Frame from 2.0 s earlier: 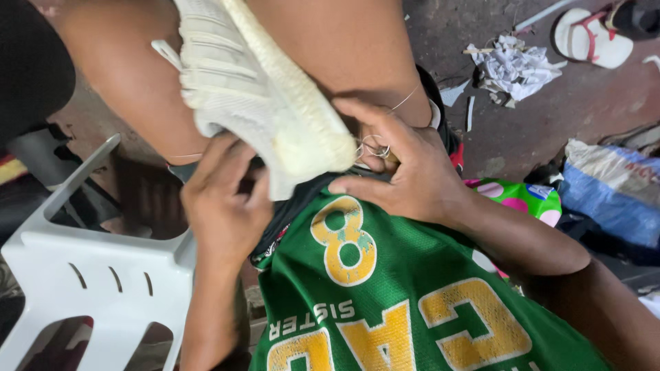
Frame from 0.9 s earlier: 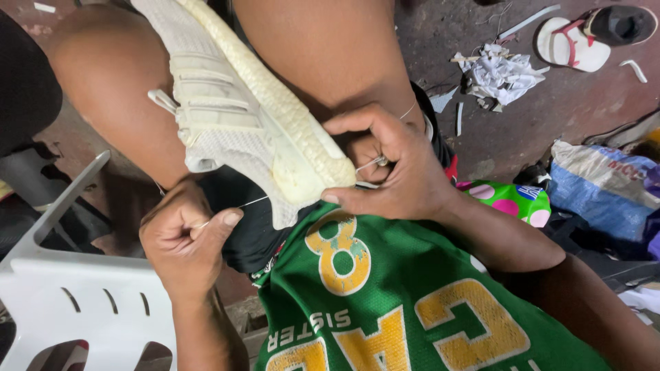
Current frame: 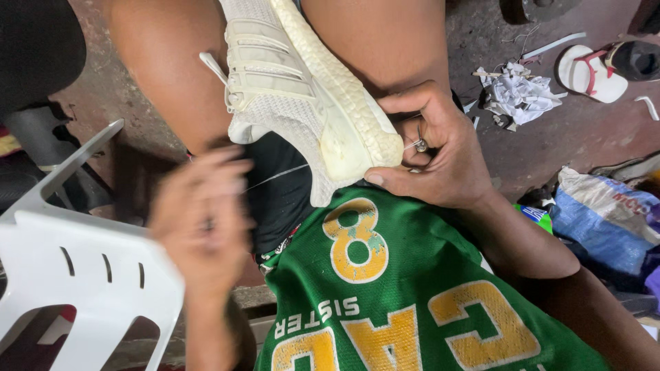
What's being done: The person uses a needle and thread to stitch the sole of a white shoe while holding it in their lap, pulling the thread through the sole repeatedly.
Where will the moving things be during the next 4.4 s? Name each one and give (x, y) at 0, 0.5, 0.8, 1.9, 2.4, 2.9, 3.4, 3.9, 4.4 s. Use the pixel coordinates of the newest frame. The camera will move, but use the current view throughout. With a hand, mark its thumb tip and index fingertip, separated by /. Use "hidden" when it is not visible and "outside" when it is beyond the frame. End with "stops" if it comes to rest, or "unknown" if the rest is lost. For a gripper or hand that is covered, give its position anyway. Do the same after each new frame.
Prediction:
white sneaker: (301, 93) (287, 90) (273, 92) (272, 96) (273, 105) (262, 93) (266, 104) (271, 99) (289, 90)
stitching awl needle: (421, 144) (408, 160) (437, 169) (455, 137) (444, 137) (459, 157) (355, 210) (349, 203) (380, 164)
white thread: (278, 175) (393, 158) (382, 161) (379, 168) (389, 176) (404, 174) (413, 112) stops
left hand: (226, 190)/(236, 179) (321, 167)/(332, 147) (307, 167)/(314, 162) (294, 171)/(306, 164) (295, 188)/(305, 187) (308, 184)/(303, 149) (272, 196)/(276, 135) (288, 191)/(289, 144) (350, 179)/(340, 149)
right hand: (371, 173)/(384, 107) (363, 191)/(372, 113) (409, 209)/(413, 95) (448, 135)/(441, 151) (420, 140)/(434, 164) (485, 125)/(448, 138) (369, 216)/(346, 201) (363, 211)/(344, 189) (397, 177)/(383, 156)

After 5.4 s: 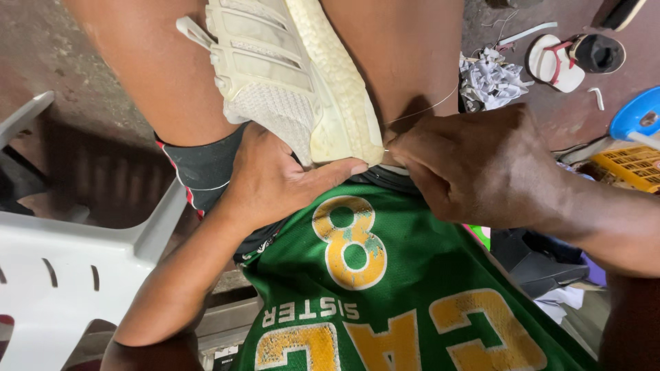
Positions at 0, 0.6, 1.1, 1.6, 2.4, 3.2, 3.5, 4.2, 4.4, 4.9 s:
white sneaker: (295, 72) (290, 72) (327, 61) (324, 58) (290, 63) (286, 58) (292, 57) (299, 63) (290, 59) (293, 62)
stitching awl needle: (394, 151) (397, 154) hidden hidden hidden (398, 130) (402, 128) (410, 124) (403, 135) (419, 125)
white thread: (425, 109) (425, 109) (262, 152) (298, 167) (420, 98) (449, 76) (446, 76) (436, 90) (427, 100) (407, 122)
left hand: (360, 166)/(350, 134) (355, 169)/(348, 134) (184, 147)/(204, 163) (271, 175)/(261, 170) (300, 147)/(315, 149) (304, 130)/(322, 123) (305, 136)/(320, 126) (306, 144)/(298, 153) (302, 139)/(316, 133) (305, 136)/(317, 122)
right hand: (414, 154)/(412, 153) (392, 152)/(401, 147) (446, 132)/(441, 123) (444, 125)/(437, 118) (419, 141)/(407, 131) (404, 130)/(405, 120) (395, 146)/(407, 119) (379, 148)/(422, 122) (386, 151)/(417, 128) (389, 151)/(432, 120)

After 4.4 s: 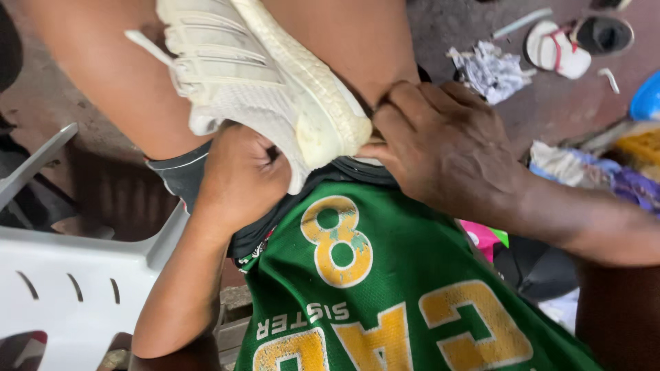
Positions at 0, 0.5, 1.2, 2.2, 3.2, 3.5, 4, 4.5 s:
white sneaker: (266, 77) (269, 79) (250, 86) (246, 77) (248, 72) (265, 77) (272, 94) (276, 96)
stitching awl needle: (376, 139) (398, 128) hidden (454, 166) (430, 162) (424, 161) (396, 152) (407, 155)
white thread: (400, 104) (385, 126) (368, 150) (371, 181) (368, 166) (386, 154) (261, 150) (273, 176)
left hand: (284, 150)/(297, 143) (287, 147)/(298, 133) (366, 197)/(354, 173) (369, 190)/(398, 110) (393, 179)/(391, 66) (257, 168)/(257, 156) (213, 177)/(225, 194) (239, 185)/(241, 199)
right hand: (361, 155)/(389, 131) (371, 156)/(410, 122) (399, 150)/(433, 139) (400, 183)/(401, 179) (397, 162)/(387, 135) (421, 166)/(405, 124) (345, 169)/(366, 113) (358, 171)/(380, 116)

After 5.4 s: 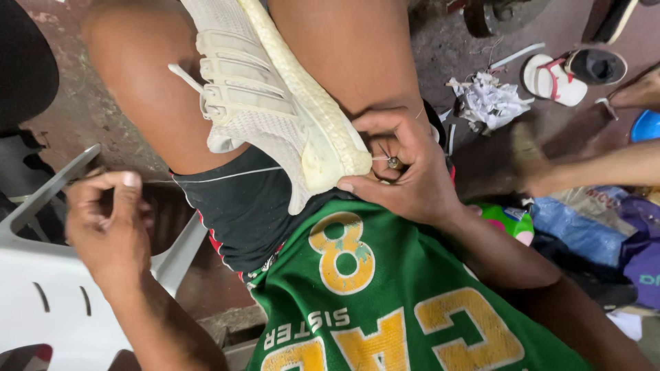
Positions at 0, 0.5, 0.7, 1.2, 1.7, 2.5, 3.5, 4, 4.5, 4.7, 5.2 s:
white sneaker: (276, 101) (271, 86) (268, 90) (265, 90) (252, 94) (256, 106) (240, 110) (245, 108) (256, 95) (259, 93) (264, 94)
stitching awl needle: (394, 163) (391, 157) (389, 160) (421, 172) (410, 159) (417, 114) (390, 198) (330, 202) (356, 165) (352, 158) (375, 152)
white thread: (232, 175) (386, 145) (386, 146) (379, 139) (376, 148) (375, 163) (413, 129) stops
left hand: (136, 186)/(132, 191) (284, 169)/(271, 146) (286, 182)/(288, 159) (278, 166)/(276, 175) (270, 171)/(271, 153) (275, 184)/(268, 194) (264, 203)/(259, 134) (275, 196)/(266, 135) (327, 183)/(317, 150) (334, 180)/(322, 149) (343, 182)/(322, 145)
right hand: (345, 184)/(358, 128) (345, 179)/(355, 119) (341, 182)/(350, 122) (394, 206)/(394, 110) (379, 164)/(380, 158) (390, 117)/(400, 148) (403, 189)/(389, 174) (358, 207)/(328, 188) (383, 174)/(362, 156) (377, 166)/(358, 152) (392, 153)/(378, 144)

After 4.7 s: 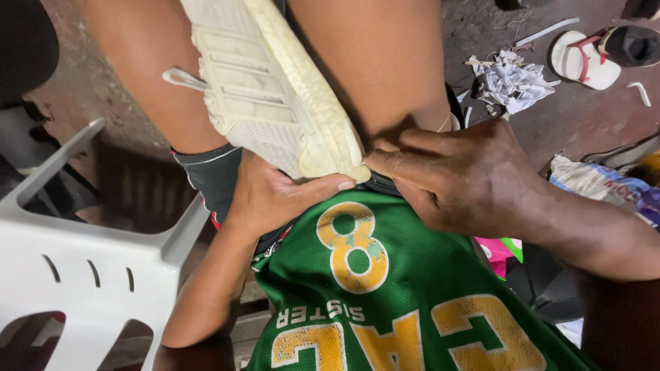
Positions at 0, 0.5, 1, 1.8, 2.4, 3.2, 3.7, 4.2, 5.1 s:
white sneaker: (276, 91) (288, 93) (289, 93) (287, 96) (304, 87) (295, 94) (291, 98) (294, 96) (277, 99)
stitching awl needle: (369, 162) (393, 155) (378, 158) (417, 137) (435, 124) (394, 148) (400, 147) (398, 145) (381, 156)
white thread: (443, 124) (443, 124) (443, 124) (283, 177) (261, 200) (275, 193) (282, 190) (285, 164) hidden
left hand: (348, 182)/(337, 150) (357, 185)/(337, 145) (353, 176)/(342, 145) (287, 170)/(285, 156) (269, 190)/(260, 191) (302, 166)/(304, 170) (287, 192)/(274, 182) (274, 156)/(288, 169) (297, 169)/(309, 167)
right hand: (395, 171)/(376, 156) (412, 157)/(397, 147) (393, 160)/(384, 150) (384, 145)/(386, 138) (406, 136)/(406, 133) (393, 152)/(392, 143) (397, 152)/(391, 142) (399, 151)/(394, 142) (384, 163)/(389, 152)

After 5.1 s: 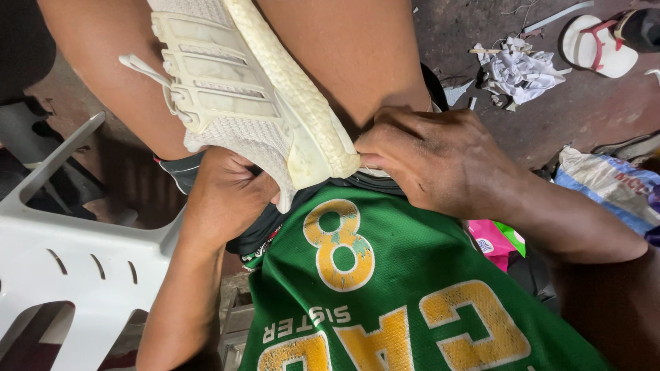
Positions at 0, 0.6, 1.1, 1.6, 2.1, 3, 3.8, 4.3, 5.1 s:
white sneaker: (256, 98) (265, 102) (267, 90) (250, 90) (229, 90) (227, 93) (228, 87) (252, 87) (265, 94)
stitching awl needle: (363, 156) (398, 133) (423, 118) (447, 134) (418, 156) (438, 159) (407, 165) (389, 168) (386, 166)
white thread: hidden hidden (384, 140) (377, 144) (380, 164) (358, 191) (362, 143) (366, 160) (248, 185)
left hand: (282, 168)/(293, 166) (282, 175)/(292, 163) (288, 164)/(296, 158) (262, 193)/(245, 189) (372, 159)/(362, 149) (363, 204)/(368, 123) (384, 196)/(342, 72) (255, 177)/(247, 174) (223, 187)/(170, 229)
right hand: (367, 162)/(371, 151) (363, 176)/(378, 148) (385, 149)/(437, 125) (415, 144)/(466, 132) (386, 179)/(426, 149) (388, 183)/(385, 175) (423, 157)/(411, 132) (347, 205)/(356, 133) (334, 191)/(349, 123)

